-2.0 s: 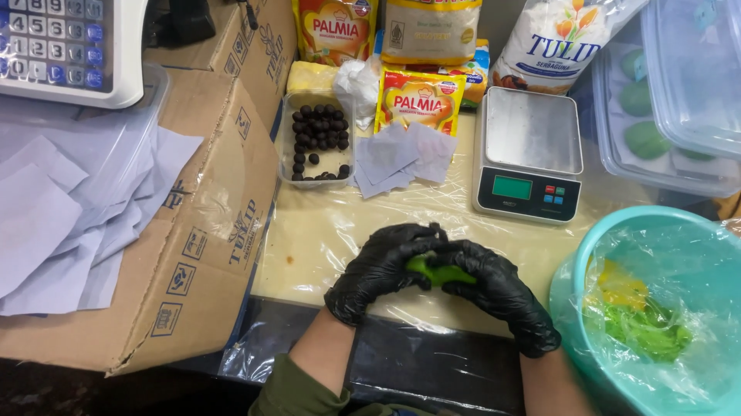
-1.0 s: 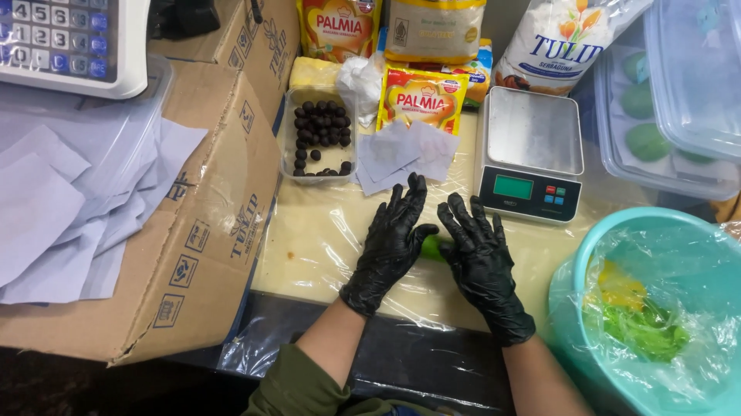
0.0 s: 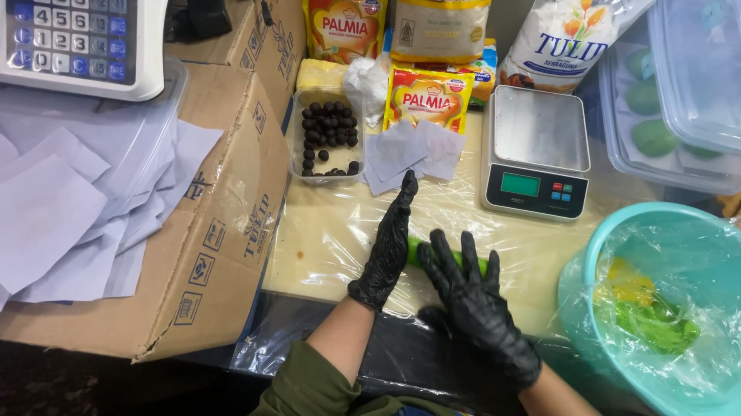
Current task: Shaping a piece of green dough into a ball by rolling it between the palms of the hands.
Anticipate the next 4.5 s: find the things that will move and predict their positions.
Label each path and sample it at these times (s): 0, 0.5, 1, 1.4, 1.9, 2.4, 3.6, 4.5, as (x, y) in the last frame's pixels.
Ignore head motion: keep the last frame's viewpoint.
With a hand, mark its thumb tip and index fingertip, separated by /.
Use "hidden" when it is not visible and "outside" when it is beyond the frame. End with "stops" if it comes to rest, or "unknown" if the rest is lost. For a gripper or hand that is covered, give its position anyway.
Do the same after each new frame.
piece of green dough: (447, 259) (444, 244) (447, 282) (451, 249) (450, 270) (445, 282) (448, 269) (446, 272)
left hand: (416, 208)/(417, 183) (412, 200)/(418, 178) (390, 202)/(399, 173) (421, 209)/(411, 176) (408, 202)/(414, 180) (394, 201)/(404, 173) (404, 197)/(419, 178) (402, 201)/(421, 181)
right hand: (422, 313)/(417, 251) (423, 247)/(422, 207) (398, 304)/(397, 249) (407, 242)/(408, 205) (405, 289)/(403, 236) (404, 305)/(405, 255) (407, 286)/(404, 233) (441, 311)/(440, 247)

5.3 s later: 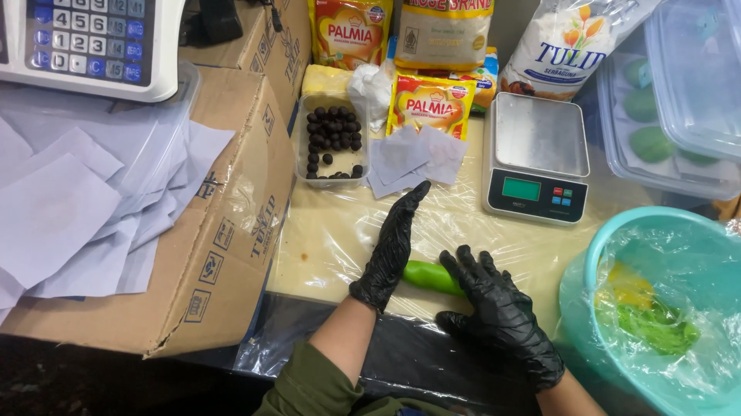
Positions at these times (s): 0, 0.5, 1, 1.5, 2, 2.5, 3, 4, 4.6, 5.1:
piece of green dough: (449, 280) (453, 266) (452, 259) (450, 276) (452, 269) (454, 259) (452, 271) (448, 276) stops
right hand: (442, 317)/(445, 253) (437, 291)/(439, 232) (434, 280)/(436, 220) (431, 305)/(433, 244) (405, 286)/(411, 229) (410, 271)/(415, 209) (400, 280)/(410, 223) (398, 284)/(409, 226) (386, 270)/(400, 210) (389, 266)/(396, 225)

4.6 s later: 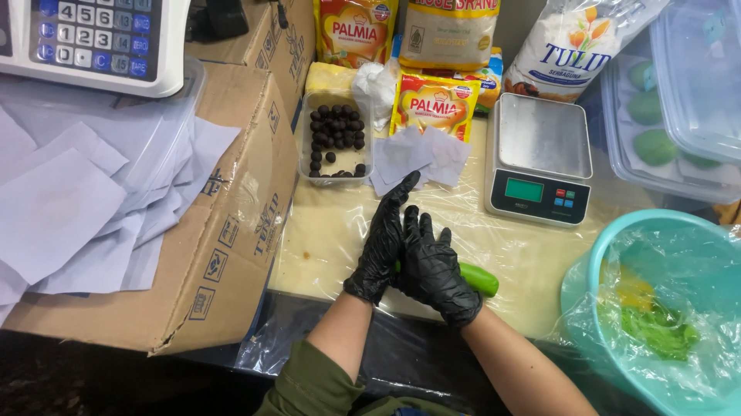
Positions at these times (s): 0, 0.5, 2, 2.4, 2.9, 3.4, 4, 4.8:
left hand: (420, 206)/(419, 174) (415, 217)/(420, 174) (421, 211)/(426, 182) (413, 202)/(429, 182) (414, 202)/(432, 182) (416, 203)/(433, 184) stops
right hand: (387, 269)/(401, 210) (390, 266)/(397, 225) (405, 261)/(403, 226) (415, 295)/(410, 244) (428, 314)/(423, 247) (436, 313)/(434, 243) (440, 317)/(440, 245) (440, 318)/(437, 247)

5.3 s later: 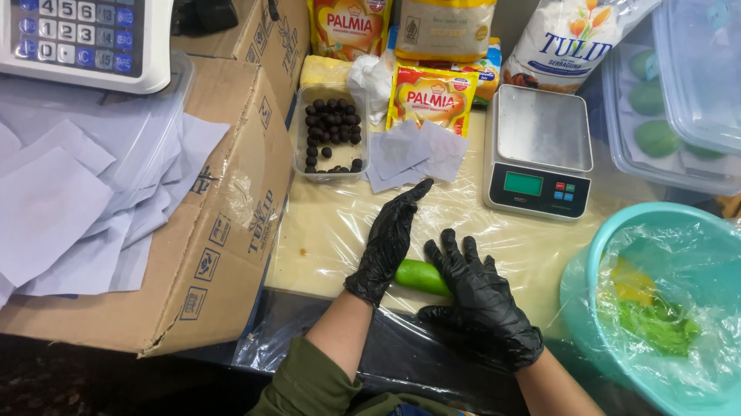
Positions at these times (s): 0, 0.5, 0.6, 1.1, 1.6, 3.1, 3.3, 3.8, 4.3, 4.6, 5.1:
right hand: (426, 324)/(423, 244) (418, 307)/(413, 234) (418, 316)/(411, 242) (410, 304)/(406, 230) (406, 296)/(400, 229) (386, 310)/(398, 242) (388, 285)/(402, 231) (391, 290)/(390, 241) (397, 303)/(393, 255) (392, 292)/(386, 240) (404, 292)/(385, 241)

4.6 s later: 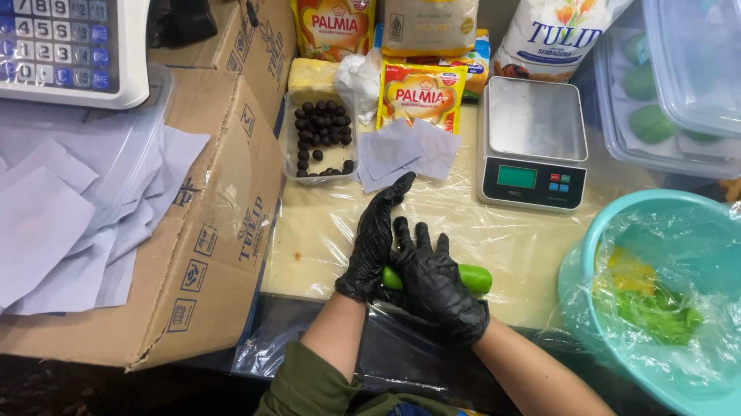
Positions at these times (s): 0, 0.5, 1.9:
piece of green dough: (438, 278) (439, 276) (453, 249)
left hand: (410, 203)/(412, 184) (410, 205)/(411, 186) (448, 268)/(450, 226)
right hand: (388, 293)/(380, 241) (399, 292)/(378, 242) (455, 268)/(460, 231)

